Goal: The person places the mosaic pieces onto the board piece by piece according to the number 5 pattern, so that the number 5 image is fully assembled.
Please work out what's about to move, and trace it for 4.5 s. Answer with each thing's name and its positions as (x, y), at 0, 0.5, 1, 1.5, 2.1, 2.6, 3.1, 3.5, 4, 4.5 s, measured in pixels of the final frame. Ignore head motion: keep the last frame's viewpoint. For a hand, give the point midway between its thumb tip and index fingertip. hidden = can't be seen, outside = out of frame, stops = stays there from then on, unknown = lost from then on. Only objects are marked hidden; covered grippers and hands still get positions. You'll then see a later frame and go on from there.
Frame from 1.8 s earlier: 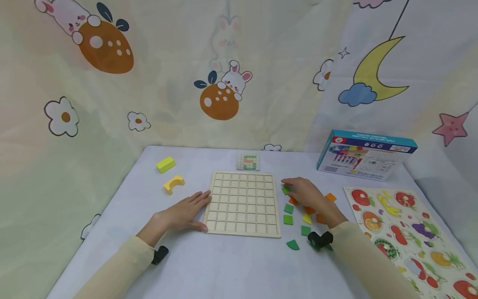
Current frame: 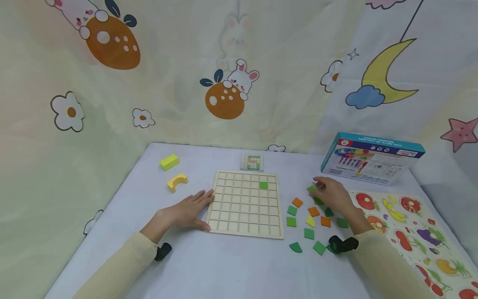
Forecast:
light green square tile: (311, 189) (295, 182) (257, 185) stops
light green square tile: (318, 201) (318, 201) (318, 201) (318, 201) (318, 201) (318, 200) (271, 181) (248, 183) stops
right hand: (313, 186) (298, 181) (256, 182) (255, 182) (318, 190) (319, 198) (272, 179) (247, 180) (245, 182) (253, 180)

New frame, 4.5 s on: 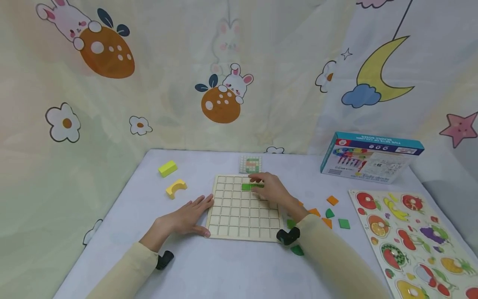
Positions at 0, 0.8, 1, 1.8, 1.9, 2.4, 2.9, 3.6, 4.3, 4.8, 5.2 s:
dark green quarter-circle tile: (329, 213) (329, 213) (329, 214) (251, 184) (242, 185) (237, 186) stops
orange square tile: (297, 204) (297, 204) (297, 204) (297, 204) (297, 204) (297, 204) (297, 204) (298, 204) (298, 203) (247, 193) (237, 193)
right hand: (252, 184) (329, 214) (330, 215) (249, 184) (242, 184) (235, 185) (234, 185) (273, 187) (295, 201) (245, 191) (233, 192)

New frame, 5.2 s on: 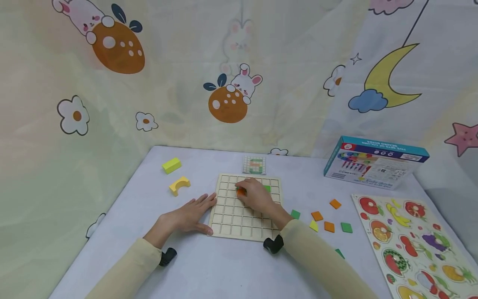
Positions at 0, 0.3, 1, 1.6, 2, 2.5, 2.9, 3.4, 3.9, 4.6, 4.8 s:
orange square tile: (335, 203) (335, 203) (335, 203) (335, 203) (317, 195) (249, 196) (240, 200) stops
right hand: (237, 192) (237, 193) (283, 195) (335, 200) (316, 194) (248, 196) (237, 199) (237, 201) (285, 200) (316, 218) (316, 217)

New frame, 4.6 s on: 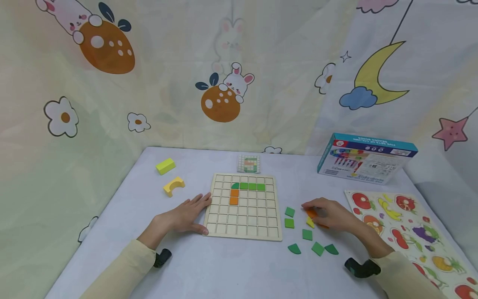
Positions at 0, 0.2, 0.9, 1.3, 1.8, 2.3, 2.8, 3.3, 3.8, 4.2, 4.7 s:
orange square tile: (311, 213) (311, 213) (252, 201) (243, 201) stops
orange square tile: (323, 223) (323, 223) (323, 223) (323, 223) (323, 223) (323, 223) (323, 223) (318, 216) (269, 202) (253, 203) (252, 202)
right hand: (310, 215) (310, 214) (250, 200) (239, 200) (241, 201) (284, 200) (325, 219) (317, 213) (268, 199) (252, 201) (268, 198)

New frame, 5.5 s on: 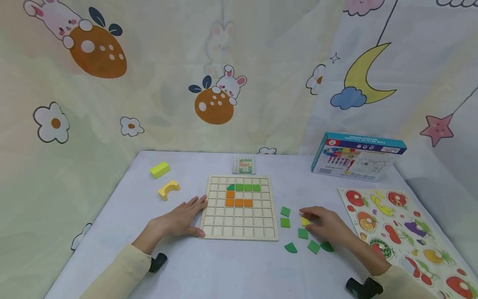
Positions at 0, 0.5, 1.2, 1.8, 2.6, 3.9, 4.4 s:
yellow quarter-circle tile: (305, 221) (290, 211) (257, 203) stops
green square tile: (302, 233) (302, 233) (302, 233) (302, 233) (303, 232) (258, 212) (258, 212)
right hand: (305, 220) (288, 210) (256, 202) (267, 197) (300, 231) (256, 212) (257, 210)

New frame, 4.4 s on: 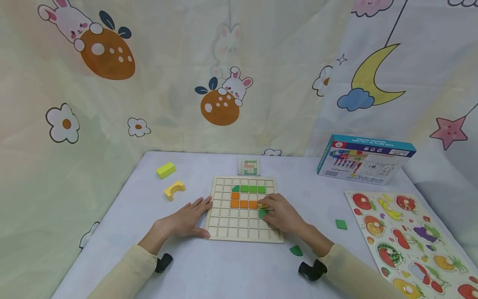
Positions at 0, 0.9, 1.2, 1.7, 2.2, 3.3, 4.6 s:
green square tile: (290, 214) (290, 214) (290, 213) (280, 213) (264, 222) stops
dark green quarter-circle tile: (333, 250) (333, 250) (333, 250) (333, 250) (333, 250) (333, 250) (322, 239)
right hand: (262, 212) (293, 206) (288, 211) (277, 212) (261, 223) (312, 218) (320, 235)

